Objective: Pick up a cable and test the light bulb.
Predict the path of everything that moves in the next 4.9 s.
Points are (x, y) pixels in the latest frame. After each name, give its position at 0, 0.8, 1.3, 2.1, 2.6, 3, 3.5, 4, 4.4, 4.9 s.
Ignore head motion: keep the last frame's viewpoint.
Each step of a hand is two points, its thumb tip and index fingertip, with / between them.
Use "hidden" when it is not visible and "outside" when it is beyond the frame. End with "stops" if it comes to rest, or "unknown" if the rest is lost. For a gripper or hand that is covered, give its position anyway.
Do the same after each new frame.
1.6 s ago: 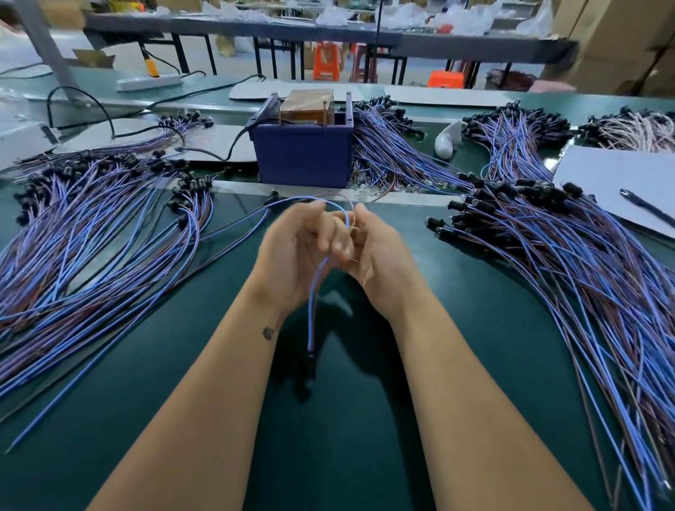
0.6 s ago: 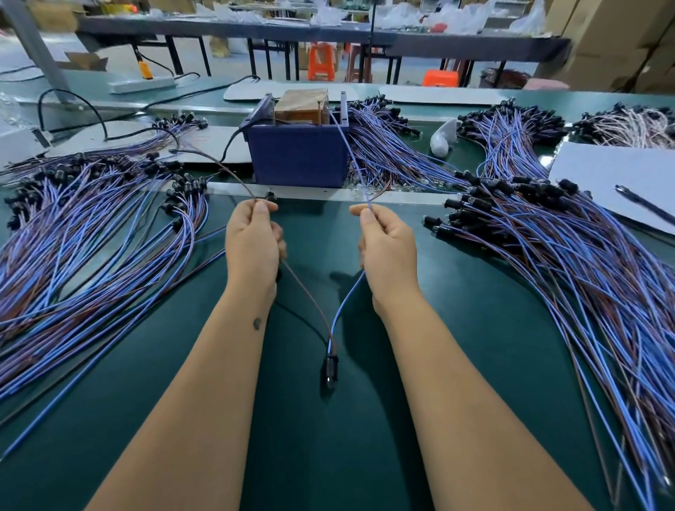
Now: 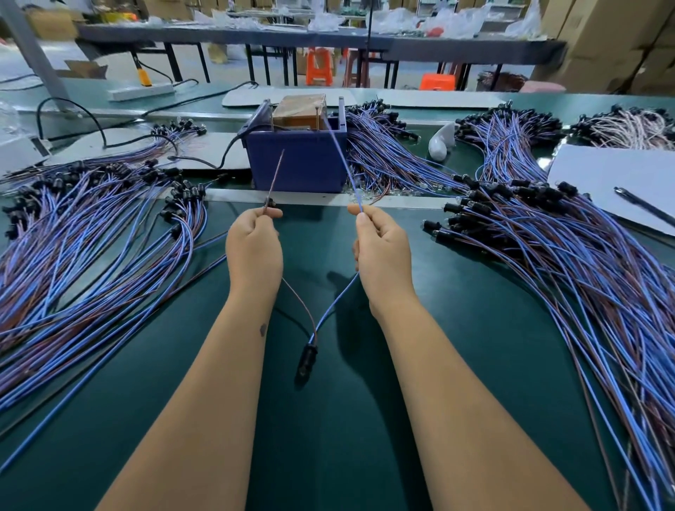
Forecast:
blue and brown cable with black bulb socket: (351, 282) (337, 276) (338, 273) (338, 271) (327, 266) (324, 266) (294, 205) (315, 245) (367, 268) (565, 306)
left hand: (261, 226)/(280, 214) (264, 221)/(281, 215) (257, 226)/(274, 217) (248, 229)/(264, 218) (303, 226)/(318, 222) (300, 220)/(316, 221) (257, 199)/(258, 197) (306, 225)/(316, 244) (366, 263)/(374, 275) (289, 253)/(298, 225)
right hand: (365, 219)/(346, 210) (351, 219)/(343, 202) (355, 218)/(348, 201) (355, 218)/(345, 200) (330, 220)/(316, 215) (310, 223)/(306, 228) (304, 229)/(286, 254) (364, 222)/(355, 206) (410, 224)/(403, 203) (547, 210)/(530, 192)

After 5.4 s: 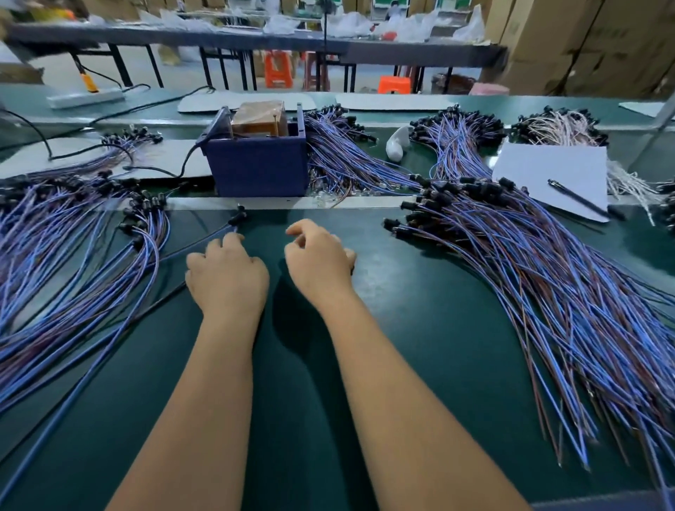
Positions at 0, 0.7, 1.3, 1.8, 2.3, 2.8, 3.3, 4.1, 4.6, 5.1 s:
blue and brown cable with black bulb socket: (154, 306) (146, 304) (192, 216) (218, 229) (261, 316) (261, 309) (305, 262) (301, 263) (301, 260) (292, 264)
left hand: (242, 261)/(231, 238) (267, 256)/(279, 250) (222, 218)/(241, 212) (175, 212)/(192, 207) (294, 233)/(302, 253) (285, 233)/(302, 252) (209, 226)/(233, 224) (226, 231)/(240, 217) (217, 228)/(230, 212) (211, 222)/(222, 205)
right hand: (297, 245)/(286, 231) (293, 255)/(286, 248) (265, 261)/(267, 261) (283, 273)/(267, 285) (299, 235)/(281, 233) (296, 227)/(291, 230) (311, 219)/(299, 217) (308, 226)/(293, 213) (309, 220)/(296, 208) (301, 220)/(288, 210)

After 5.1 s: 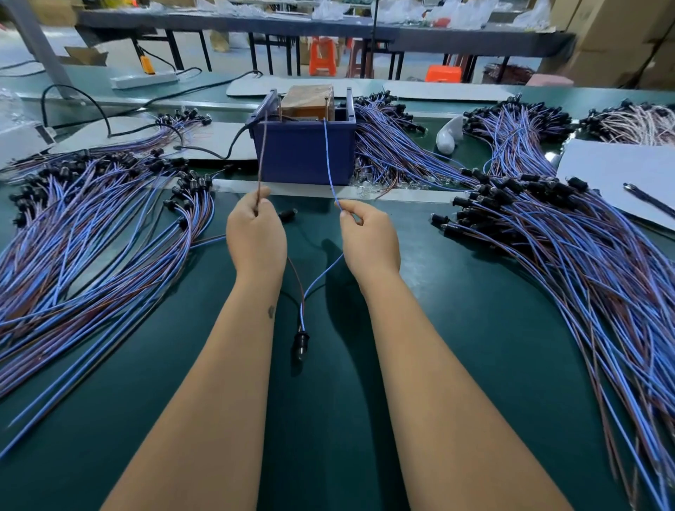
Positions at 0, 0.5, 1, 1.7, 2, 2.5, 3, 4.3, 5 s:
blue and brown cable with black bulb socket: (343, 255) (347, 255) (344, 254) (344, 253) (344, 253) (344, 254) (343, 254) (306, 198) (497, 300)
left hand: (258, 205)/(269, 188) (269, 212)/(280, 196) (273, 213)/(284, 198) (276, 212)/(288, 199) (277, 211)/(290, 199) (278, 211)/(292, 198) (279, 213)/(293, 200) (280, 191)/(287, 198) (498, 290)/(506, 290)
right hand: (348, 209)/(335, 198) (360, 208)/(348, 195) (346, 204)/(333, 193) (343, 200)/(330, 190) (340, 200)/(328, 190) (341, 200)/(330, 189) (340, 200)/(328, 189) (337, 240)/(345, 267) (518, 162)/(491, 154)

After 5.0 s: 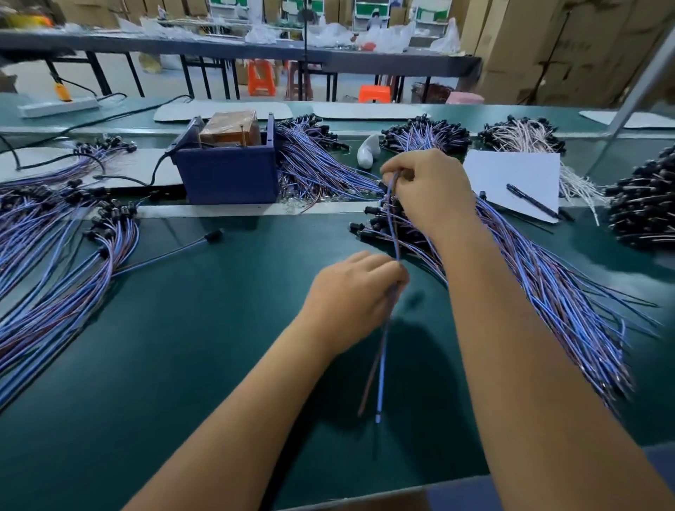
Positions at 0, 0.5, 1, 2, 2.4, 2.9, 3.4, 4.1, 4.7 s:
blue and brown cable with black bulb socket: (395, 290) (467, 285) hidden hidden hidden hidden hidden hidden hidden
blue and brown cable with black bulb socket: (121, 271) (121, 271) (121, 271) (152, 264) (219, 235) (198, 216) (194, 289) (226, 292) (247, 274)
left hand: (393, 281)/(400, 280) (445, 296)/(465, 282) (212, 260)/(200, 233) (206, 231)/(216, 219) (205, 237)/(199, 217) (139, 248)/(116, 228) (146, 226)/(173, 221) (215, 231)/(232, 227) (237, 225)/(256, 211)
right hand: (400, 175)/(381, 169) (452, 232)/(410, 214) (253, 249)/(245, 233) (288, 217)/(279, 225) (331, 217)/(323, 213) (321, 222)/(312, 218) (247, 294)/(238, 293) (259, 232)/(252, 253) (242, 240)/(239, 245)

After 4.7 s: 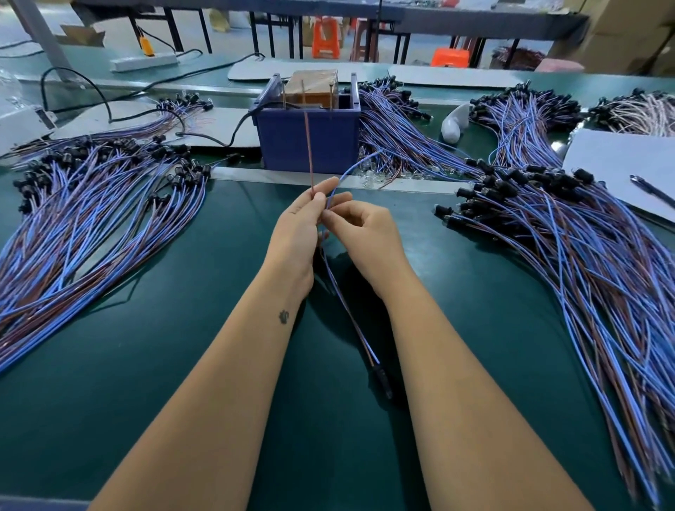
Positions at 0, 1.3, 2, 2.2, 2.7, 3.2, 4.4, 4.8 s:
blue and brown cable with black bulb socket: (322, 251) (368, 268) (359, 255) (360, 257) (356, 244) (355, 242) (350, 239) (348, 239)
left hand: (319, 197)/(341, 183) (274, 195)/(285, 197) (280, 195)/(290, 197) (282, 201)/(292, 206) (272, 187)/(283, 186) (275, 189)/(286, 189) (276, 183)/(286, 182) (280, 184)/(289, 181)
right hand: (323, 214)/(319, 219) (361, 202)/(353, 203) (365, 191)/(353, 175) (367, 198)/(349, 182) (369, 184)/(361, 181) (363, 185)/(352, 182) (364, 182)/(355, 178) (357, 183)/(347, 177)

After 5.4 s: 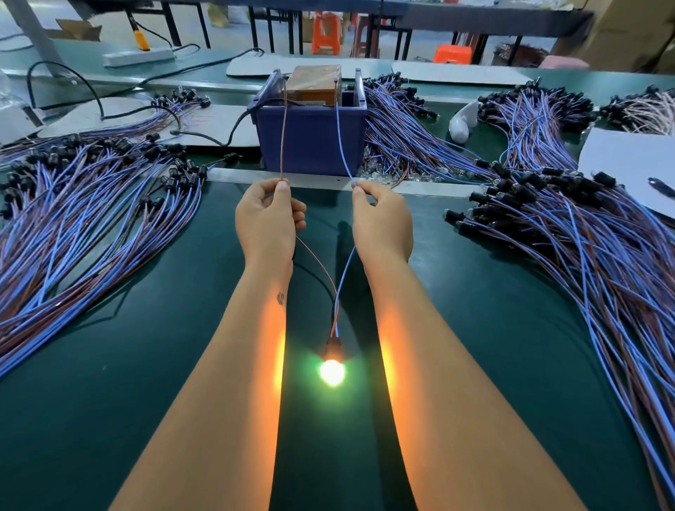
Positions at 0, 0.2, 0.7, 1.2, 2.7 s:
blue and brown cable with black bulb socket: (354, 247) (355, 247) (353, 256) (295, 202) (633, 327)
left hand: (278, 186)/(289, 184) (278, 186)/(288, 184) (313, 190)/(323, 192) (232, 171)/(239, 177) (533, 337)/(620, 322)
right hand: (364, 185)/(354, 178) (364, 186)/(353, 179) (335, 194)/(327, 199) (300, 235)/(309, 254) (634, 187)/(615, 169)

